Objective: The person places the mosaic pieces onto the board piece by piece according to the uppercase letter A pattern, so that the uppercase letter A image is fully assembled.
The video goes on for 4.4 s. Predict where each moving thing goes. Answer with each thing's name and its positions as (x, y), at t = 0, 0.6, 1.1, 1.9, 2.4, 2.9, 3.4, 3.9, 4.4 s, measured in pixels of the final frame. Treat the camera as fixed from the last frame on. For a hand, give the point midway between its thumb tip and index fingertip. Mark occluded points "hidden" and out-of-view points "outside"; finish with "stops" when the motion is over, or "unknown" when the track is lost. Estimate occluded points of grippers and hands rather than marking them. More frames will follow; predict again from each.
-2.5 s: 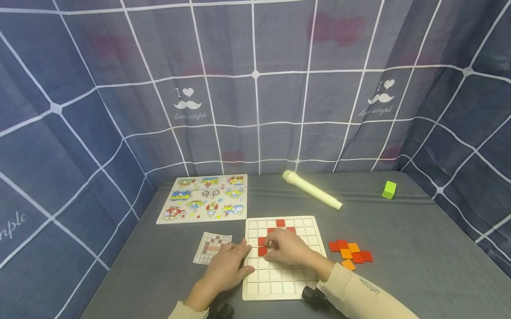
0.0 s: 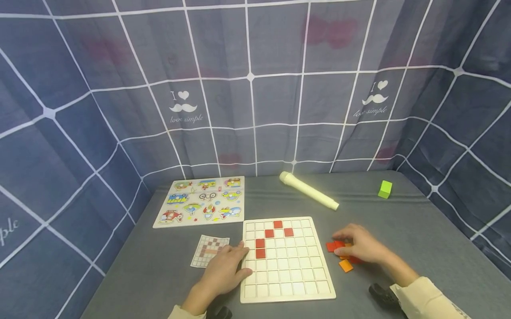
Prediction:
red square mosaic tile: (331, 247) (332, 246) (331, 245) (308, 244) (272, 262) (264, 266) stops
right hand: (333, 248) (333, 250) (333, 251) (310, 250) (274, 267) (265, 271) stops

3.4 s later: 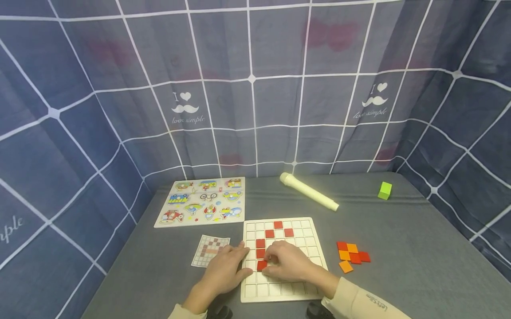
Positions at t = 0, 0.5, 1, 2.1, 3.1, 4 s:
right hand: (263, 271) (262, 270) (263, 269) (262, 269) (266, 264) (367, 254)

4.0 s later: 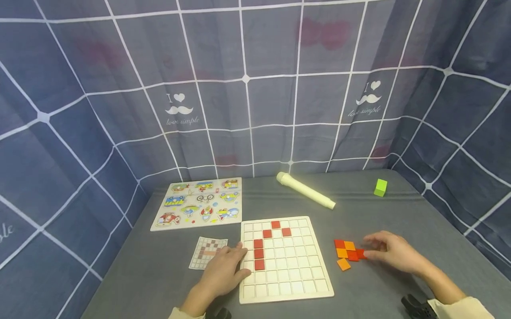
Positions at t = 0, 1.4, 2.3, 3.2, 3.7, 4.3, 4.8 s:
red square mosaic tile: (361, 254) (363, 254) (344, 244) (315, 239) (300, 239) stops
right hand: (364, 251) (365, 262) (345, 249) (316, 243) (302, 244) stops

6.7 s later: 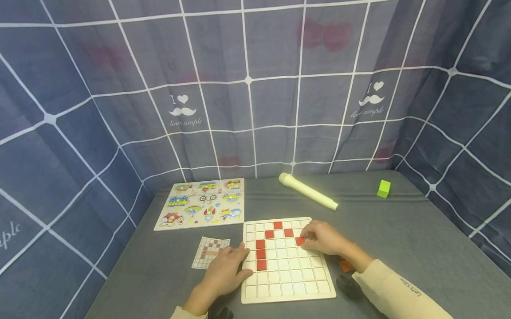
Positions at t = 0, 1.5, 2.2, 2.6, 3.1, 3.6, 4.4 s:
red square mosaic tile: hidden (355, 256) (356, 257) (356, 257) (357, 257) (348, 253) (306, 252)
right hand: (301, 245) (358, 259) (359, 264) (359, 265) (361, 263) (351, 258) (309, 256)

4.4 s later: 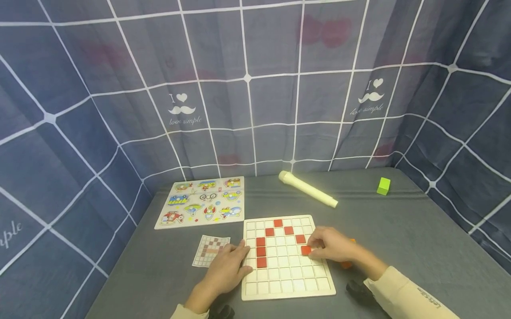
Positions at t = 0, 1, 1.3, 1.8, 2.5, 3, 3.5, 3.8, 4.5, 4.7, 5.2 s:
right hand: (308, 254) (306, 255) (306, 254) (305, 254) (304, 253) (304, 252) (301, 249) (315, 238) (342, 247) (341, 245) (340, 239)

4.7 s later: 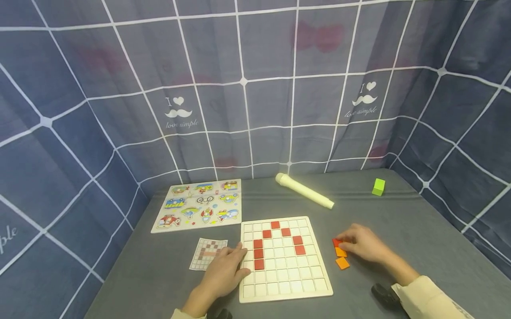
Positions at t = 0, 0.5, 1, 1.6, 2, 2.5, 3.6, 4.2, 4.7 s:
red square mosaic tile: (337, 243) (337, 241) (336, 236) (335, 236) (317, 242) (303, 257) stops
right hand: (338, 246) (337, 239) (337, 241) (336, 241) (320, 248) (306, 263) stops

